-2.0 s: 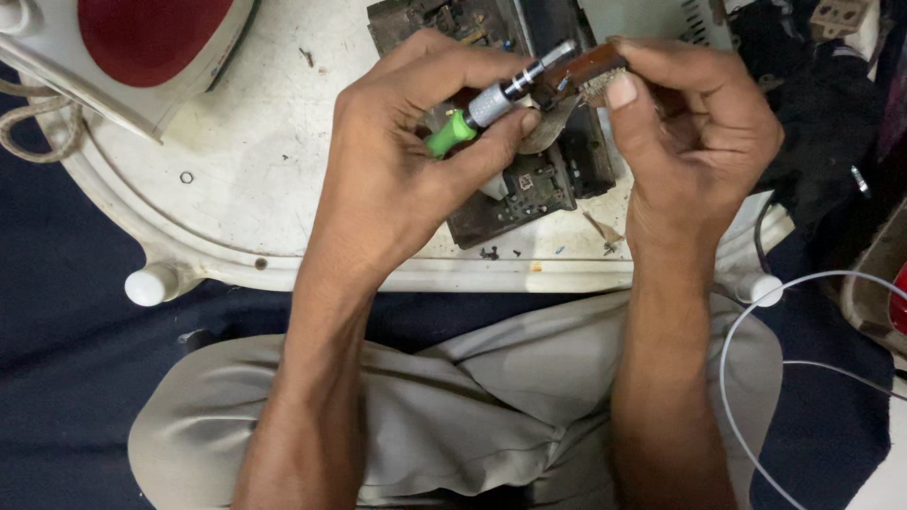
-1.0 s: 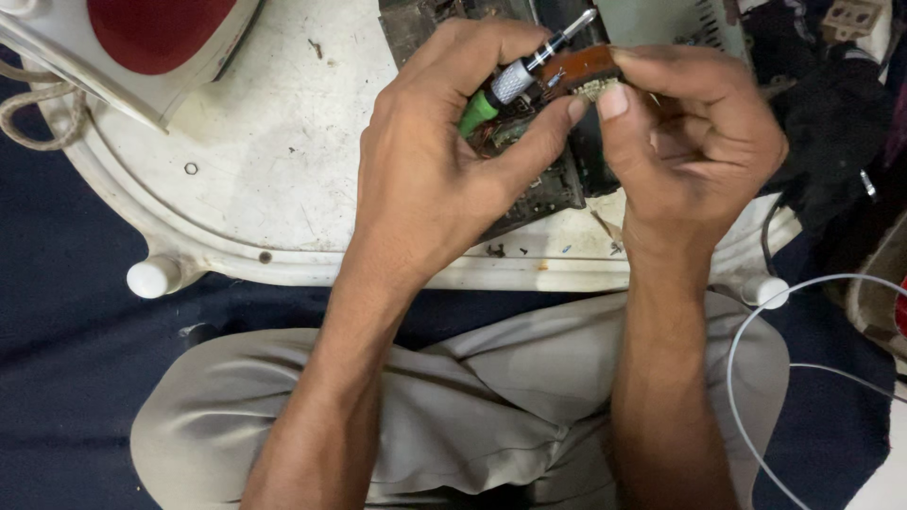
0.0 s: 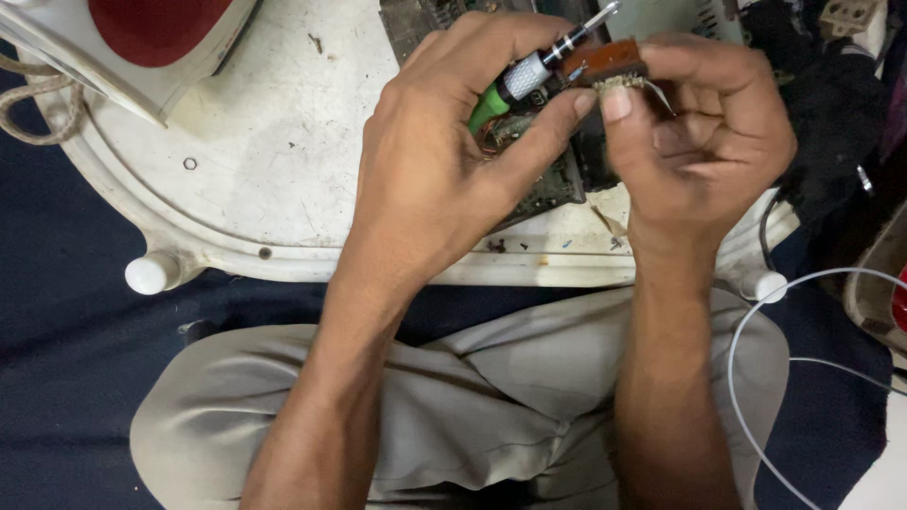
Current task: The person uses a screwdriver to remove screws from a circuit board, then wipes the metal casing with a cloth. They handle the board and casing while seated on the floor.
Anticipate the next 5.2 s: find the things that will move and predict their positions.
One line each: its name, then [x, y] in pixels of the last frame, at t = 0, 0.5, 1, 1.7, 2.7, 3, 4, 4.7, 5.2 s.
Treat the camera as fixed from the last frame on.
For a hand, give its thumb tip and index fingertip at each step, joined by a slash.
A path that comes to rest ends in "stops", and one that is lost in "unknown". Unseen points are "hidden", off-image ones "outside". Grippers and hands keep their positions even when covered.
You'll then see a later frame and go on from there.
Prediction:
green-handled screwdriver: [527, 75] [528, 75] [541, 89] [552, 93] [536, 81] [539, 82] [527, 82] stops
narrow orange display circuit board: [536, 98] [538, 98] [555, 103] [567, 79] [544, 111] [583, 80] [577, 71] [567, 68] [534, 105]
gray ribbon cable: [655, 93] [654, 92] [655, 98] [652, 98] [658, 100] [588, 144] [581, 134] stops
left hand: [579, 110]/[563, 47] [579, 100]/[564, 40] [575, 125]/[576, 60] [593, 104]/[575, 47] [590, 101]/[568, 61] [577, 99]/[586, 63] [589, 92]/[586, 52] [580, 91]/[577, 50] [592, 96]/[571, 54]
right hand: [619, 89]/[656, 58] [613, 86]/[653, 46] [615, 94]/[663, 54] [621, 77]/[655, 53] [604, 87]/[650, 57] [625, 83]/[661, 53] [628, 88]/[660, 54] [641, 80]/[654, 49] [617, 91]/[639, 60]

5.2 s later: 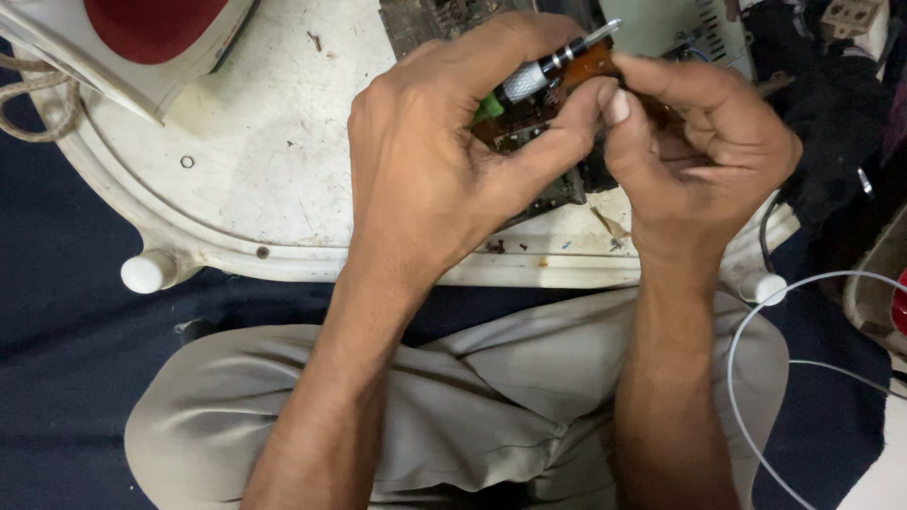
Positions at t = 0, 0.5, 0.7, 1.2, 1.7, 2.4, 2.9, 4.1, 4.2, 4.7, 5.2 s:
green-handled screwdriver: [524, 81] [523, 92] [521, 93] [525, 92] [528, 114] [514, 99] [500, 83] [475, 59] [464, 56] [463, 60] [418, 45]
narrow orange display circuit board: [533, 108] [524, 116] [522, 118] hidden hidden hidden [550, 77] [523, 139] [521, 144] [579, 163] [519, 142]
gray ribbon cable: [576, 138] [580, 137] [575, 142] [561, 152] [554, 156] [544, 161] [539, 153] [552, 161] [556, 151] [584, 117] [592, 113]
left hand: [592, 98]/[571, 56] [593, 91]/[564, 63] [589, 93]/[551, 69] [574, 98]/[563, 53] [567, 111]/[548, 57] [564, 92]/[546, 58] [538, 82]/[535, 40] [505, 43]/outside [505, 56]/[502, 14] [537, 70]/[550, 34] [479, 38]/[495, 28]
right hand: [615, 94]/[637, 63] [598, 101]/[618, 75] [589, 100]/[607, 69] [596, 99]/[613, 67] [584, 109]/[599, 89] [577, 110]/[589, 72] [566, 112]/[601, 69] [593, 111]/[635, 94] [599, 103]/[636, 73] [612, 92]/[644, 57] [659, 71]/[686, 25]

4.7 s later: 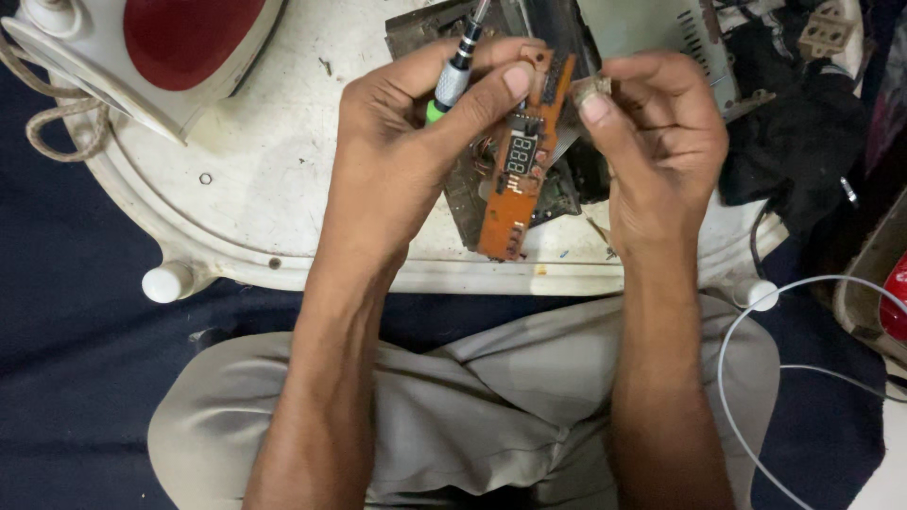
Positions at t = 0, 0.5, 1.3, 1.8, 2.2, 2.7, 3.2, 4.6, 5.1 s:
green-handled screwdriver: [453, 82] [416, 70] [341, 94] [453, 106] [494, 145] [393, 71] hidden hidden hidden
narrow orange display circuit board: [522, 159] [494, 147] [391, 178] [361, 159] stops
gray ribbon cable: [570, 130] [578, 127] [557, 143] [529, 144] [556, 131] [514, 108] [489, 88] [503, 82] [506, 84]
left hand: [518, 89]/[529, 58] [469, 63]/[484, 54] [347, 106]/[330, 118] [483, 124]/[475, 125] [524, 194]/[512, 165] [444, 92]/[410, 87] [499, 190]/[522, 179] [499, 194]/[503, 182] [500, 196]/[509, 178]
right hand: [594, 107]/[621, 76] [636, 88]/[658, 46] [616, 82]/[669, 21] [580, 103]/[607, 87] [600, 97]/[646, 35] [545, 171]/[558, 108] [545, 186]/[566, 103] [534, 186]/[566, 107] [531, 179]/[598, 85]

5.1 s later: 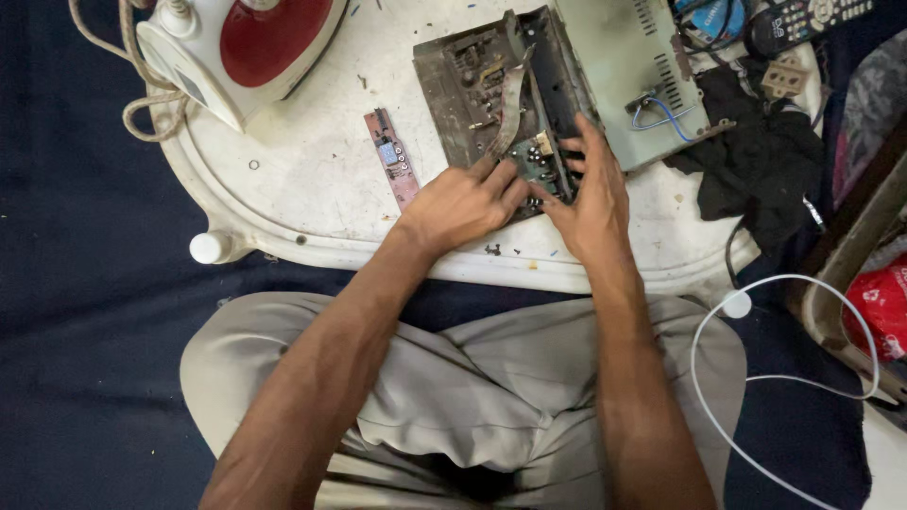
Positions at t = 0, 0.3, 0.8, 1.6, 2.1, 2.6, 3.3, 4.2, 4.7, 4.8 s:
gray ribbon cable: [510, 111] [512, 113] [511, 112] [507, 108] [507, 103] [508, 104] [507, 101] [509, 105] [512, 94] [506, 84]
left hand: [503, 202]/[511, 187] [506, 203]/[511, 188] [503, 201]/[511, 188] [508, 195]/[509, 183] [511, 187]/[515, 174] [507, 180]/[519, 163] [498, 178]/[513, 162] [514, 193]/[511, 182] [515, 196]/[501, 183] [525, 187]/[522, 173]
right hand: [531, 191]/[585, 111] [534, 191]/[572, 117] [534, 200]/[529, 143] [536, 206]/[533, 137] [539, 201]/[535, 154] stops

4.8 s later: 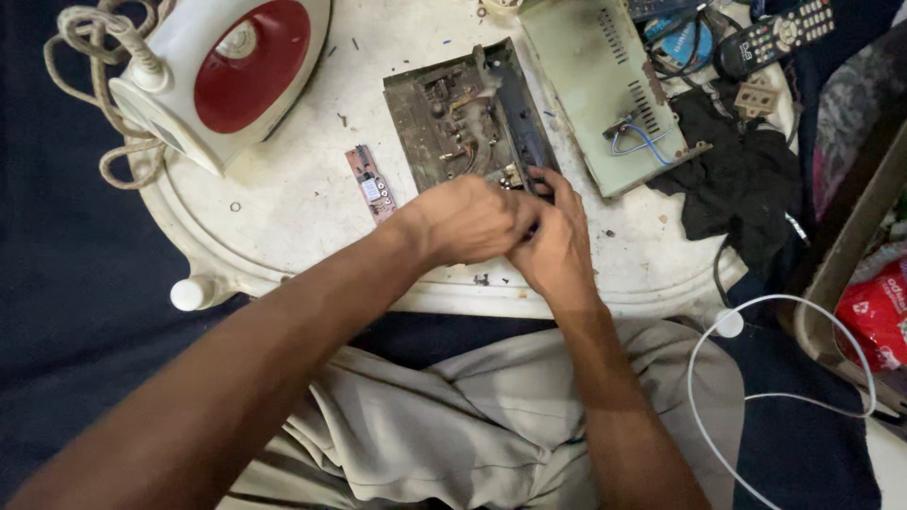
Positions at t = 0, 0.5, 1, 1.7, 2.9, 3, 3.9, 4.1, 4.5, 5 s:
green-handled screwdriver: hidden [411, 163] [322, 139] [426, 187] [424, 199] [418, 204] hidden hidden hidden hidden
gray ribbon cable: [482, 127] hidden hidden [280, 230] stops
dark metal chassis with circuit boards: [458, 149] [458, 149] [460, 166] [464, 172] [459, 174] [455, 172] [458, 175] [460, 167] [494, 155] [512, 145]
left hand: [506, 224]/[502, 210] [411, 182]/[416, 157] [343, 150]/[327, 148] [447, 197]/[427, 183] [429, 207]/[407, 195] [418, 214]/[396, 202] [446, 176]/[438, 178] [447, 169]/[443, 169] [457, 179]/[471, 165] [476, 167]/[463, 155]
right hand: [504, 236]/[510, 193] [488, 227]/[504, 184] [516, 200]/[520, 170] [526, 199]/[534, 178] [504, 193]/[520, 168] [502, 194]/[520, 170] [497, 187]/[516, 174] [502, 182]/[522, 168] [513, 175]/[565, 135] [532, 175]/[551, 138]

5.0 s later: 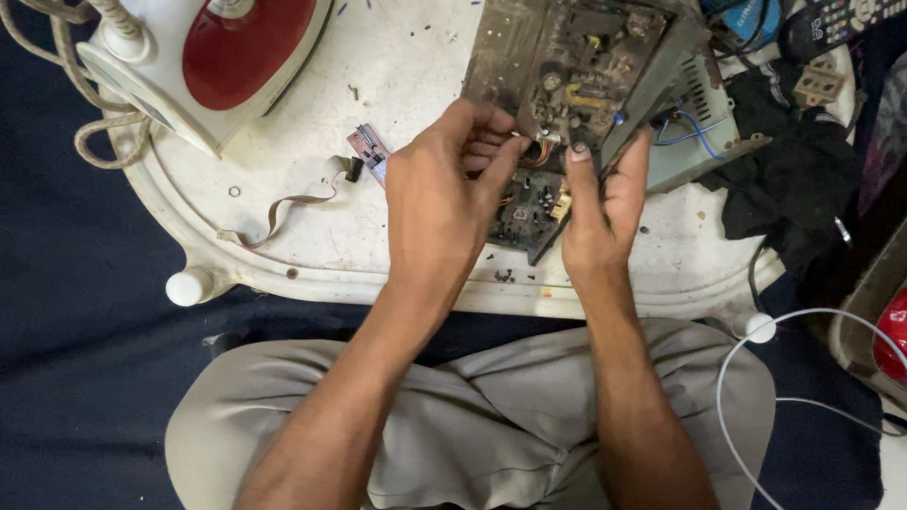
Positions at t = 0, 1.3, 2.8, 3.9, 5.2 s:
dark metal chassis with circuit boards: [553, 113] [537, 118] [527, 132] [533, 123] [532, 126]
left hand: [517, 140]/[501, 125] [498, 134]/[484, 119] [490, 139]/[487, 126] [498, 130]/[485, 121] [496, 128]/[489, 119]
right hand: [575, 150]/[602, 108] [536, 158]/[582, 114] [539, 155]/[568, 119] [538, 154]/[581, 115] [539, 150]/[576, 117]

